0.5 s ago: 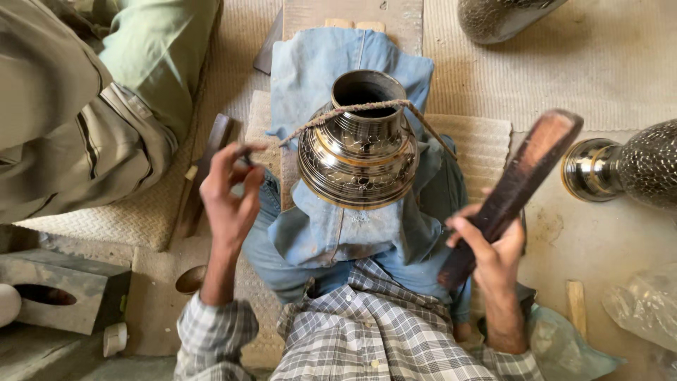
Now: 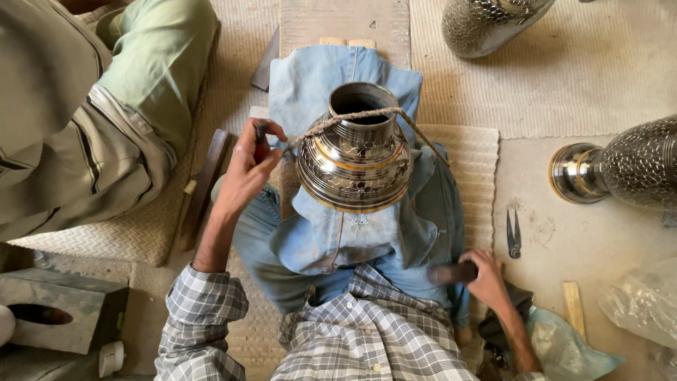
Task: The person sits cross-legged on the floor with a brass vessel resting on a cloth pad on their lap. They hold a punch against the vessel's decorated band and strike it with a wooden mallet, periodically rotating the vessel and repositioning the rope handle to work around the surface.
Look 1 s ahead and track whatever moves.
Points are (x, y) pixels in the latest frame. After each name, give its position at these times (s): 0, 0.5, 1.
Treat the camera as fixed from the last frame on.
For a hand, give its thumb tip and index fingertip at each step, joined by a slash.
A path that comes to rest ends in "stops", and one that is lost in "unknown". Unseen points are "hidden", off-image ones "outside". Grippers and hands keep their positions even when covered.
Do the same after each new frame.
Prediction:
dark wooden mallet stick: (455, 273) (466, 283) (466, 283)
small metal punch: (260, 134) (282, 137) (271, 137)
left hand: (281, 150)/(281, 136) (308, 178)/(311, 121) (304, 176)/(299, 124)
right hand: (455, 266)/(456, 249) (398, 205)/(445, 109) (402, 184)/(415, 113)

